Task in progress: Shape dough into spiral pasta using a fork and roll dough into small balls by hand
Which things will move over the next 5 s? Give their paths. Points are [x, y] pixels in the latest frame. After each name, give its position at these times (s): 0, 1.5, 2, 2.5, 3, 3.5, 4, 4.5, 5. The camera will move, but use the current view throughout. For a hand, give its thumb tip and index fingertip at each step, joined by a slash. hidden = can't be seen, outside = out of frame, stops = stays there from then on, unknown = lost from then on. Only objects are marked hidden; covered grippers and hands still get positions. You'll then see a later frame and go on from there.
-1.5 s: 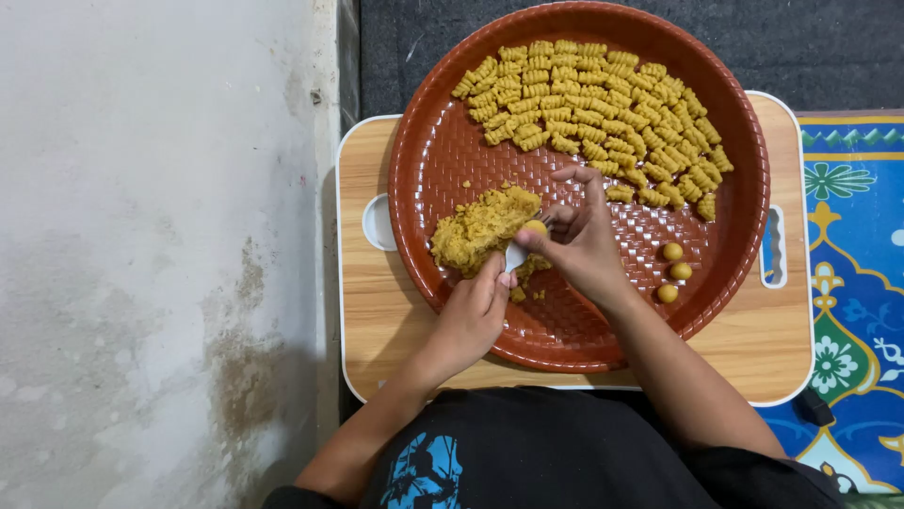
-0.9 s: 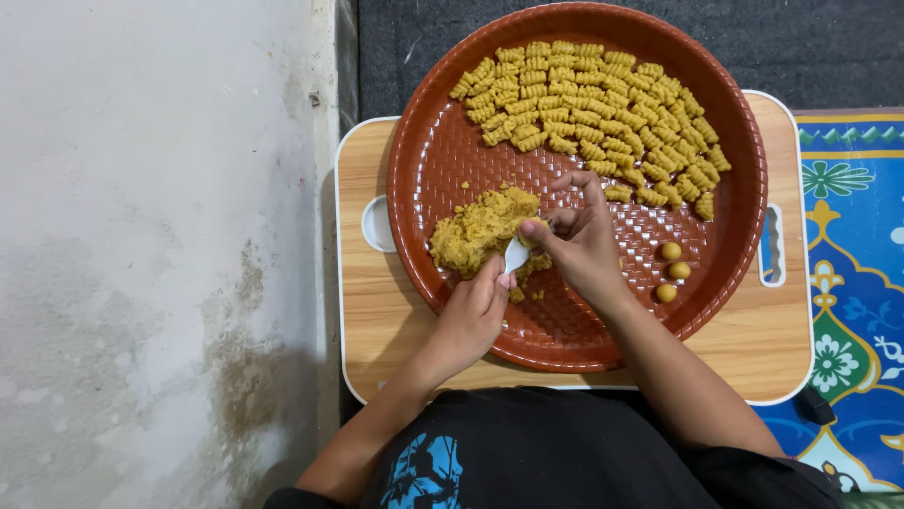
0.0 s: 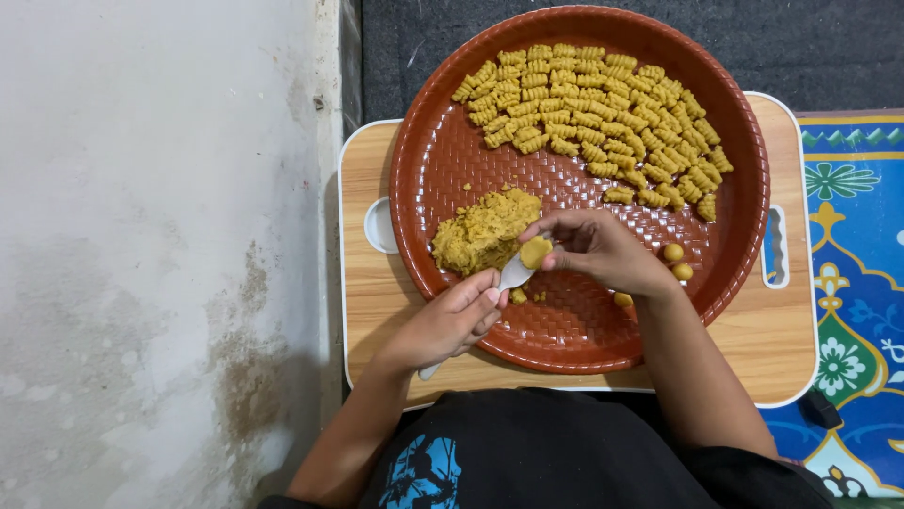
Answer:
metal fork: [511, 276] [514, 266] [514, 264] [513, 270] [511, 266] [514, 266] [515, 263] [505, 259] [498, 256]
yellow dough piece: [534, 252] [531, 244] [530, 245] [535, 246] [531, 242] [539, 236] [539, 234] [522, 231] [517, 238]
right hand: [538, 268]/[522, 240] [532, 234]/[528, 190] [530, 230]/[526, 191] [539, 221]/[524, 187] [534, 230]/[527, 175] [517, 247]/[525, 187] [519, 242]/[528, 186] [516, 242]/[549, 180] [513, 231]/[520, 228]

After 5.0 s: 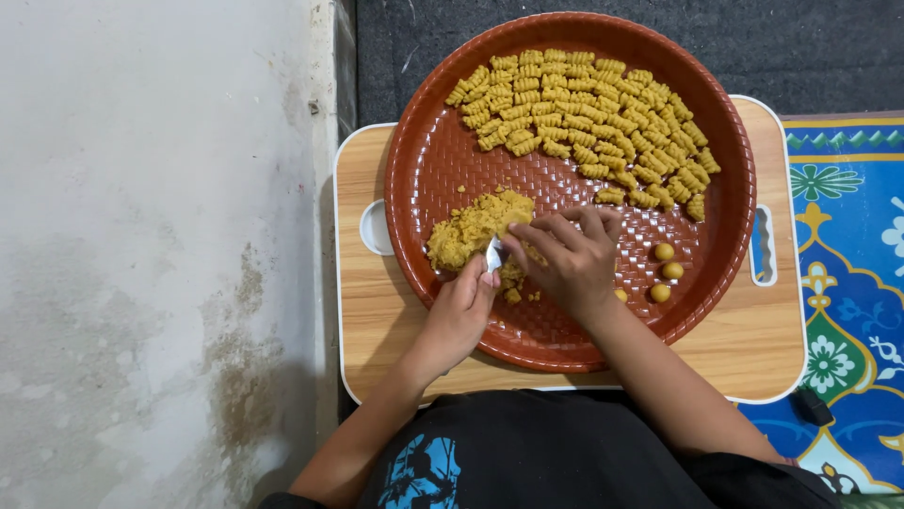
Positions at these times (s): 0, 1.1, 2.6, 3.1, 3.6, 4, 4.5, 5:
yellow dough piece: [511, 238] hidden hidden hidden hidden hidden hidden [532, 220]
right hand: [508, 231]/[514, 228] [510, 231]/[513, 234] [513, 222]/[516, 221] [504, 235]/[515, 219] [514, 225]/[517, 215] [512, 226]/[522, 213] [523, 218]/[534, 212] [519, 221]/[525, 228]

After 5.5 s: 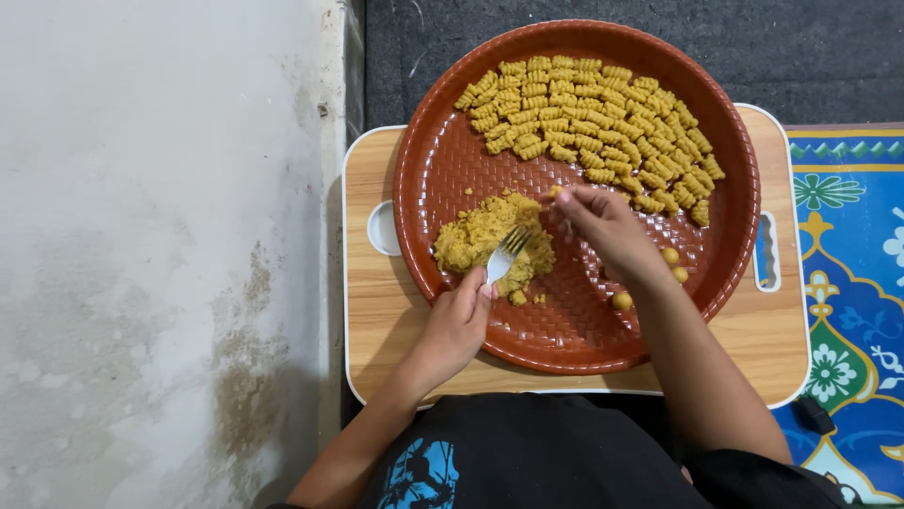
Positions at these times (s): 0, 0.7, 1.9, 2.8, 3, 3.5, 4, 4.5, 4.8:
metal fork: [499, 264] [495, 263] [499, 268] [505, 269] [505, 271] [507, 270] [515, 281] stops
yellow dough piece: [557, 192] [558, 164] stops
yellow dough ball: [616, 268] [616, 268] [514, 253] [521, 245] [522, 248] [528, 244] [538, 261] stops
left hand: [486, 292]/[496, 301] [483, 290]/[493, 301] [492, 286]/[499, 297] [495, 291]/[503, 301] [495, 291]/[504, 301] [496, 292]/[506, 302] [503, 305]/[504, 313] stops
right hand: [560, 198]/[547, 212] [560, 174]/[566, 162] [505, 265]/[513, 250] [507, 256]/[517, 227] [508, 255]/[533, 210] [515, 253]/[544, 203] [525, 294]/[518, 262] stops

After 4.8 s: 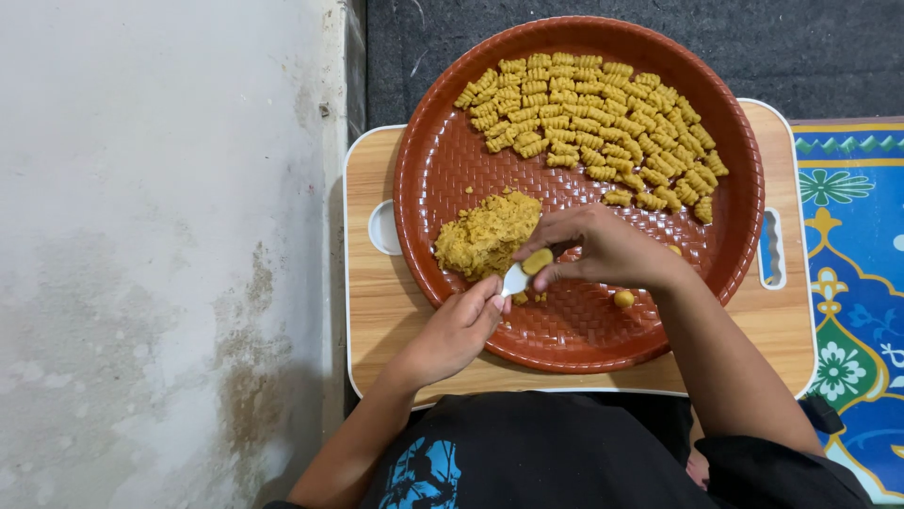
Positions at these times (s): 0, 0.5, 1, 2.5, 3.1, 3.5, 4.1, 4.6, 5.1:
yellow dough ball: [537, 260] [534, 259] [530, 246] [531, 253] [541, 262] [537, 259] [525, 248] stops
right hand: [523, 294]/[517, 266] [521, 284]/[511, 260] [505, 265]/[506, 203] [532, 238]/[530, 178] [533, 278]/[518, 259] [537, 283]/[511, 243] [517, 242]/[516, 185] [523, 244]/[529, 177] [530, 233]/[528, 174]

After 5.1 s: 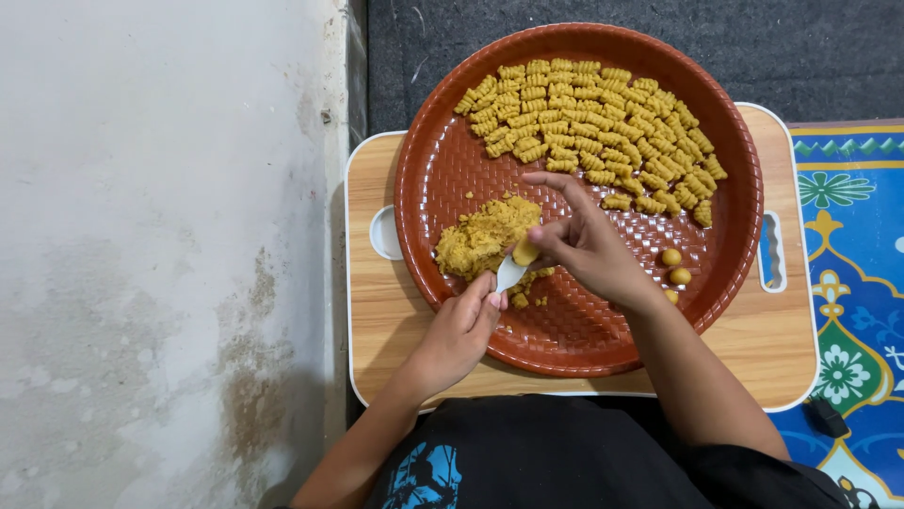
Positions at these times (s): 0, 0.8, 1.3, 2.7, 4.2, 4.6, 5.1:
metal fork: [508, 273] [509, 277] [504, 271] [501, 267] [505, 270] [496, 269] [490, 268]
yellow dough ball: [527, 249] [528, 251] [524, 245] [517, 237] [521, 247] [515, 240] [507, 243]
left hand: [494, 299]/[504, 311] [492, 297]/[504, 313] [491, 292]/[501, 306] [489, 290]/[502, 305] [494, 290]/[506, 303] [488, 289]/[500, 303] [483, 285]/[496, 295]
right hand: [529, 237]/[527, 178] [534, 272]/[501, 204] [513, 249]/[517, 232] [522, 237]/[538, 160] [516, 219]/[519, 156] [512, 253]/[532, 221] [487, 255]/[502, 241]

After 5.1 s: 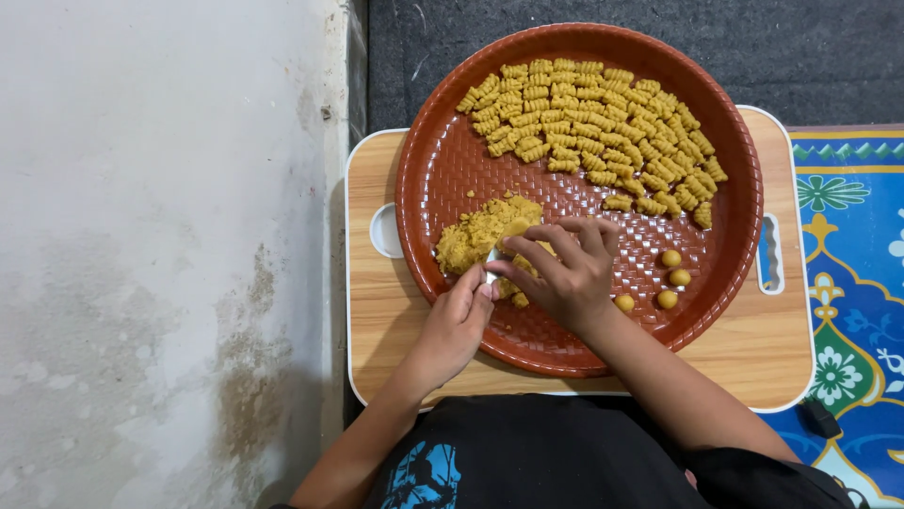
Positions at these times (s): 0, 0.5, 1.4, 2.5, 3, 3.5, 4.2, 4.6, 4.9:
right hand: [490, 254]/[505, 241] [505, 244]/[507, 244] [509, 240]/[511, 233] [515, 237]/[516, 233] [512, 242]/[515, 228] [510, 236]/[516, 221] [514, 236]/[521, 213] [521, 237]/[528, 217] [516, 234]/[529, 219]

